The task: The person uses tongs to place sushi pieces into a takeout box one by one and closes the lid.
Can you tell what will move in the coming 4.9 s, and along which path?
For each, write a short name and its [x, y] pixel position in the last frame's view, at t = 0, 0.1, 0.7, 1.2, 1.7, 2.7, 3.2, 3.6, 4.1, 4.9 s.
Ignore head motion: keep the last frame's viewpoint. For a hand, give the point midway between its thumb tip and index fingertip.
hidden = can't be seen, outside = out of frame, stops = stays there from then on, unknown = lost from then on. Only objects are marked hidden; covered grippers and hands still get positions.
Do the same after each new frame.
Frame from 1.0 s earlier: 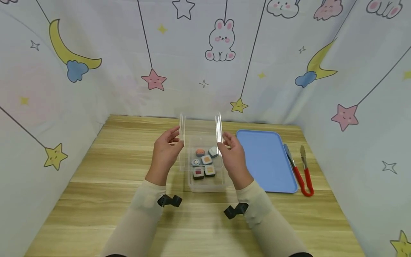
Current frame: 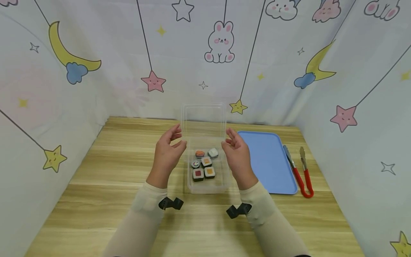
clear plastic takeout box lid: [204, 133] [204, 133] [208, 131] [209, 133] [209, 140] [208, 154] [207, 159] [208, 161] stops
left hand: [181, 132] [181, 132] [183, 133] [181, 134] [183, 139] [189, 154] [189, 160] stops
right hand: [222, 134] [221, 134] [224, 134] [230, 133] [227, 138] [220, 156] [215, 166] [215, 168] [214, 169] [218, 167]

